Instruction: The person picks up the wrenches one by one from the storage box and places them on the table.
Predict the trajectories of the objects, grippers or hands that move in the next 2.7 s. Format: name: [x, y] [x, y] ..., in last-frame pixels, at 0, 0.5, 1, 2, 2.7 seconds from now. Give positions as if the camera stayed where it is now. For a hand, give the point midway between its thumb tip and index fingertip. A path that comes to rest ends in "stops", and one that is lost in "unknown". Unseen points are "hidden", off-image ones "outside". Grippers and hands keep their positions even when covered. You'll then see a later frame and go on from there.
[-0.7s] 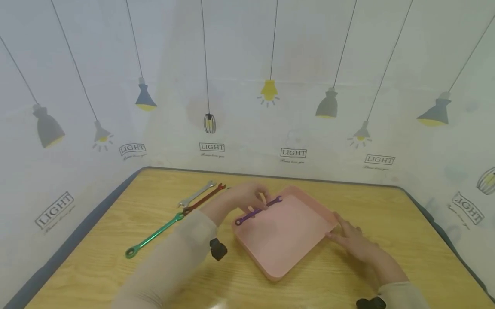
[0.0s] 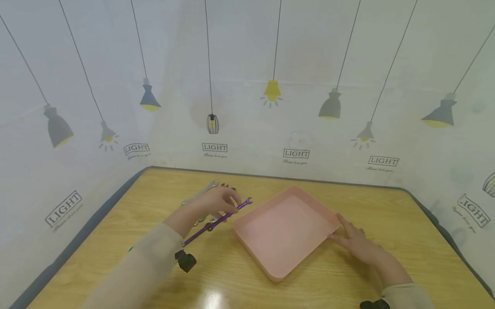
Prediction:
purple wrench: [229, 215] [205, 213] [183, 214] [155, 221] [159, 223]
left hand: [241, 205] [217, 204] [197, 204] [170, 212] [172, 214]

